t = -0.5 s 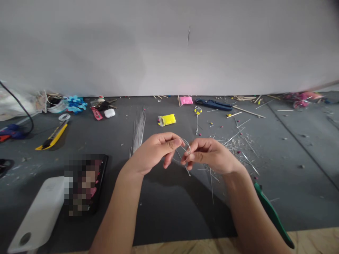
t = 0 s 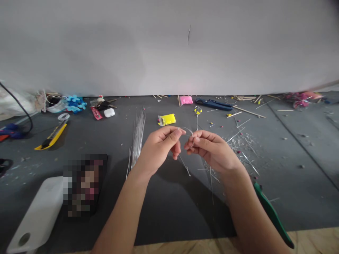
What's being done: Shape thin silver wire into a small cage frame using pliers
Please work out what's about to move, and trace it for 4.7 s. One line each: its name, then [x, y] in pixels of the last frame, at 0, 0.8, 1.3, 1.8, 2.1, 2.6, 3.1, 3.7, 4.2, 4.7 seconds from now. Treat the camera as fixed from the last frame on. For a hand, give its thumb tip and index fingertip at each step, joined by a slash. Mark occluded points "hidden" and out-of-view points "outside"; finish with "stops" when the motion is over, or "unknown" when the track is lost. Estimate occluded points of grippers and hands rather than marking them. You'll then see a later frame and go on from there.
left hand: [183, 130]/[186, 136] [189, 132]/[188, 135] [185, 136]/[182, 141] [184, 134]/[177, 142] [185, 134]/[179, 142] [184, 136]/[179, 143] [188, 135]/[185, 139] [186, 130]/[184, 136] [188, 135]/[186, 142] [188, 134]/[186, 142]
right hand: [193, 138]/[192, 139] [194, 132]/[193, 136] [186, 138]/[188, 145] [188, 142]/[187, 144] [189, 141]/[186, 142] [188, 141]/[188, 144] [188, 134]/[188, 134] [192, 133]/[192, 137] [192, 140]/[191, 145] [190, 137]/[191, 142]

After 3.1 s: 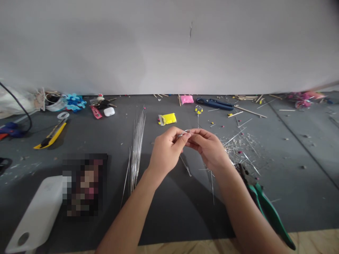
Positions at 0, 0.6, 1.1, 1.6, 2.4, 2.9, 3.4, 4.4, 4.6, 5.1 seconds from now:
silver wire loop: [183, 135] [184, 132] [185, 136] [185, 136] [187, 132] [187, 132] [186, 132] [186, 132] [187, 132] [190, 132]
left hand: [189, 135]/[186, 139] [187, 130]/[185, 136] [189, 135]/[187, 143] [189, 134]/[187, 143] [190, 134]/[191, 132] [188, 132]/[190, 134] [187, 131]/[189, 135] [186, 134]/[186, 144] [187, 134]/[187, 145] [190, 135]/[189, 147]
right hand: [189, 134]/[189, 134] [194, 133]/[193, 137] [194, 140]/[192, 145] [191, 137]/[192, 143] [190, 130]/[190, 132] [189, 131]/[188, 134] [189, 132]/[188, 135] [189, 133]/[189, 136] [190, 134]/[189, 137] [192, 136]/[192, 139]

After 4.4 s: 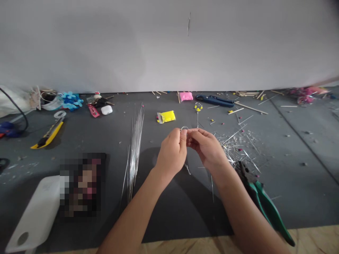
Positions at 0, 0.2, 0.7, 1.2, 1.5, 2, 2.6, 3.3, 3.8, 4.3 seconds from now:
silver wire loop: [185, 130] [186, 130] [188, 130] [190, 131] [188, 132] [181, 154] [175, 217] [191, 229] [198, 247] [197, 242]
green-handled pliers: [256, 193] [256, 193] [256, 193] [256, 193] [256, 193] [256, 193] [256, 193] [256, 191] [272, 225] [272, 225]
left hand: [185, 132]/[185, 143] [186, 132]/[186, 143] [189, 133]/[188, 146] [190, 134]/[188, 146] [189, 132]/[188, 145] [180, 158]/[184, 158] [179, 237]/[182, 230] outside outside [195, 246]/[195, 231]
right hand: [188, 131]/[188, 134] [189, 132]/[188, 135] [191, 134]/[191, 138] [192, 133]/[195, 140] [192, 132]/[192, 138] [190, 151]/[190, 155] [233, 189]/[231, 174] [254, 203]/[258, 192] outside [203, 242]/[205, 252]

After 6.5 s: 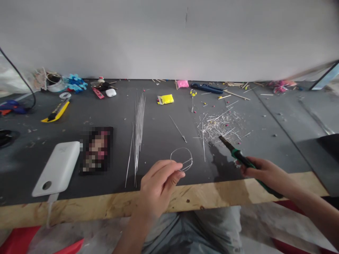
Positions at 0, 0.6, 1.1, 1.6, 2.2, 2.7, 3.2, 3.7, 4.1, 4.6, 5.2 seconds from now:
silver wire loop: [182, 159] [183, 162] [182, 162] [174, 168] [181, 154] [174, 149] [170, 157] stops
green-handled pliers: [243, 159] [221, 194] [218, 193] [202, 190] [207, 179] [209, 180] [222, 175] stops
long straight silver wire: hidden hidden hidden hidden hidden hidden hidden hidden hidden [132, 142] [125, 136]
left hand: [179, 172]/[183, 170] [178, 178]/[187, 175] [179, 179]/[187, 175] [210, 197]/[203, 173] [196, 177]/[189, 162] [176, 152]/[177, 160] [136, 148]/[132, 146] [135, 150]/[135, 153] [136, 152]/[136, 152] [133, 153]/[134, 152] [132, 155]/[131, 156]
right hand: [242, 169]/[241, 169] [243, 226]/[212, 193] [234, 219]/[217, 206] [215, 214]/[197, 202] [209, 195]/[203, 191] [214, 197]/[202, 185] [218, 180]/[212, 172] [220, 178]/[214, 173] [220, 178]/[214, 173] [220, 179]/[214, 173] [222, 181]/[215, 173]

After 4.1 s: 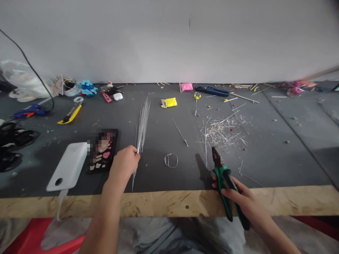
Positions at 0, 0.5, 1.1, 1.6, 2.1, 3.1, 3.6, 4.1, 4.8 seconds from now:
green-handled pliers: [225, 181] [225, 181] [225, 182] [211, 199] [195, 202] [194, 197] [195, 199] [196, 198] [198, 200]
long straight silver wire: hidden [135, 144] [128, 139] [183, 159] [180, 159] [190, 166] [197, 165] [195, 167] [192, 178]
left hand: [138, 155]/[139, 154] [135, 156]/[136, 154] [133, 157]/[132, 159] [166, 168]/[170, 169] [157, 171]/[161, 172] [176, 185]/[174, 179] [174, 178]/[175, 177] [171, 181]/[172, 178] [182, 186]/[184, 184]
right hand: [221, 186]/[215, 180] [220, 187]/[215, 180] [222, 189]/[216, 179] [215, 220]/[201, 189] [199, 229]/[185, 191] [197, 220]/[190, 210] [197, 223]/[189, 209] [198, 218]/[191, 208] [196, 214]/[191, 199]

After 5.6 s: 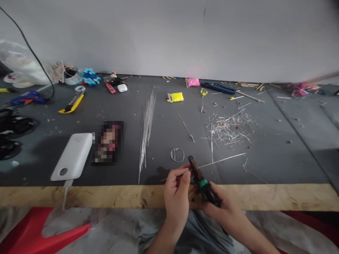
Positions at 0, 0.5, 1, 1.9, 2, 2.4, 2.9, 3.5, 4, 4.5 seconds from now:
green-handled pliers: [206, 188] [206, 189] [211, 180] [247, 163] [250, 166] [248, 161] stops
long straight silver wire: [203, 167] [199, 169] [202, 159] [219, 176] [226, 181] [250, 201] [231, 180] [231, 165] [223, 128] hidden
short silver wire piece: hidden hidden hidden hidden hidden hidden hidden [216, 190] [200, 182] [195, 161]
left hand: [187, 172]/[188, 172] [186, 175]/[187, 174] [193, 162]/[194, 163] [201, 182]/[198, 180] [209, 187]/[205, 184] [246, 211]/[241, 210] [224, 192]/[225, 190] [228, 202]/[230, 205] [212, 198]/[213, 194] [198, 170]/[201, 168]
right hand: [204, 203]/[200, 199] [206, 203]/[196, 191] [208, 191]/[206, 189] [249, 166]/[247, 160] [248, 169]/[245, 162] [265, 181]/[256, 180] [245, 166]/[239, 170] [230, 172]/[229, 180] [221, 127]/[218, 128] [196, 158]/[191, 159]

